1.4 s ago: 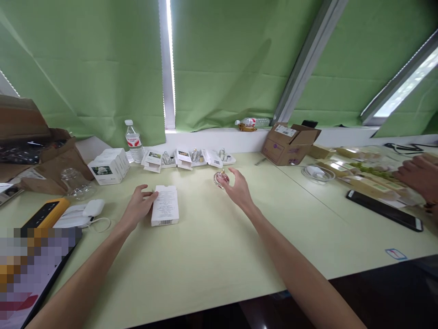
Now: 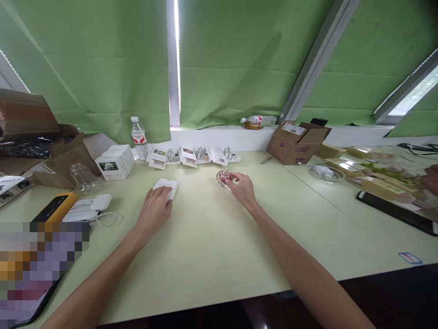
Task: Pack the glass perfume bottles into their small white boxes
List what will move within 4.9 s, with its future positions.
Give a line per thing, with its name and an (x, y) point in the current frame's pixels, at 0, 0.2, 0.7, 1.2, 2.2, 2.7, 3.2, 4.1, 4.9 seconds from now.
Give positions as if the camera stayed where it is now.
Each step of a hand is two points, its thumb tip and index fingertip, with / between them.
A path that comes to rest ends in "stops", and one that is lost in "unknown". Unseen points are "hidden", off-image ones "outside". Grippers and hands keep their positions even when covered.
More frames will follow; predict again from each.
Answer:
white perfume box: (165, 190) (161, 191) (158, 189) stops
round glass perfume bottle: (224, 178) (220, 179) (210, 185) (204, 190) (194, 202) (194, 203) (195, 202) (189, 198) (186, 197)
gold bottle cap: hidden hidden (232, 179) (232, 179) (232, 179) (232, 179) (232, 179) (225, 185) (215, 196)
left hand: (169, 200)/(173, 191) (165, 200)/(172, 191) (170, 203)/(171, 190) (183, 203)/(181, 190) (189, 206)/(191, 198) (190, 207)/(190, 200) (190, 206)/(189, 200) (185, 203)/(184, 199) (184, 202)/(183, 198)
right hand: (227, 179)/(227, 175) (224, 181)/(224, 177) (213, 186)/(213, 182) (211, 193)/(206, 185) (204, 204)/(196, 194) (208, 195)/(202, 190) (237, 175)/(232, 169) (226, 186)/(220, 182) (213, 200)/(208, 195)

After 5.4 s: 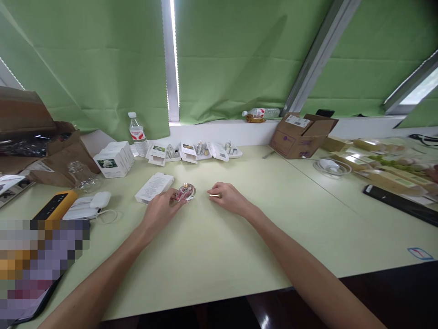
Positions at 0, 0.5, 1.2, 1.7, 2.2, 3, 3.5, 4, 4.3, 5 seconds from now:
gold bottle cap: (214, 195) (212, 196) (212, 194) (217, 186) (217, 189) hidden hidden hidden hidden (218, 186)
right hand: (213, 197)/(208, 198) (212, 199)/(206, 198) (212, 198)/(204, 188) (213, 191)/(209, 181) (217, 192)/(211, 186) (202, 201)/(199, 193) (199, 201)/(196, 200) (201, 198)/(196, 192) (200, 200)/(197, 194) (193, 202)/(195, 203)

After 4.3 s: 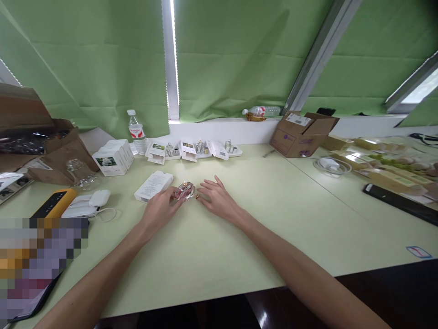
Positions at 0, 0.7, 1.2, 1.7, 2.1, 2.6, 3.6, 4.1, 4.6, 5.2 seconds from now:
round glass perfume bottle: (185, 191) (186, 191) (187, 192) (187, 192) (191, 195) (192, 196) stops
small gold spray nozzle: (197, 196) (196, 197) (196, 195) (199, 186) (198, 186) (194, 187) (194, 187) (194, 187) hidden hidden
left hand: (186, 198)/(182, 196) (186, 197)/(183, 196) (188, 198)/(184, 197) (188, 199)/(185, 197) (191, 203)/(189, 199) (191, 204)/(191, 199) (192, 204)/(192, 202) stops
right hand: (200, 198)/(196, 193) (192, 201)/(194, 202) (193, 198)/(193, 198) (200, 188)/(198, 184) (201, 188)/(196, 183) (198, 191)/(193, 186) (197, 191)/(192, 185) stops

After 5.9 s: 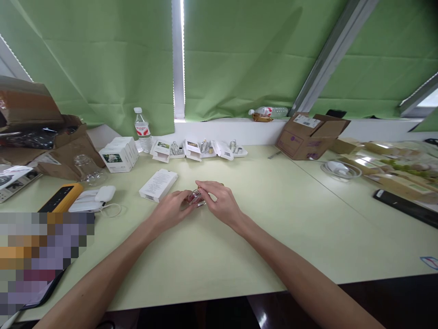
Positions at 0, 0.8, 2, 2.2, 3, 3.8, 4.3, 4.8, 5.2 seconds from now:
right hand: (203, 191)/(195, 184) (203, 192)/(196, 186) (204, 192)/(195, 185) (204, 192)/(197, 187) (203, 192)/(199, 190) (202, 192)/(201, 194) (202, 191)/(203, 196) stops

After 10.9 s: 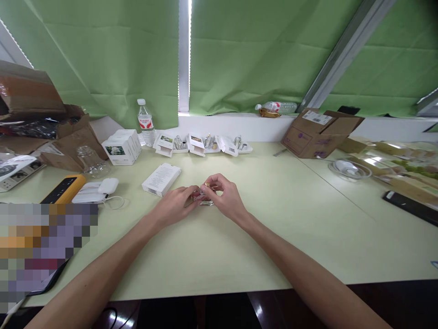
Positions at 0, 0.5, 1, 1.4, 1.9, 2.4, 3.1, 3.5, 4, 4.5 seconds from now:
gold bottle cap: hidden (226, 182) (226, 182) (224, 182) (222, 182) (222, 173) (211, 180) (209, 182) stops
right hand: (205, 187)/(207, 186) (203, 190)/(204, 187) (220, 178)/(216, 172) (220, 189)/(215, 179) (222, 185)/(217, 177) (222, 174)/(220, 168) (212, 184)/(208, 175) (211, 186)/(205, 177) (211, 187)/(204, 179) (213, 182)/(205, 177)

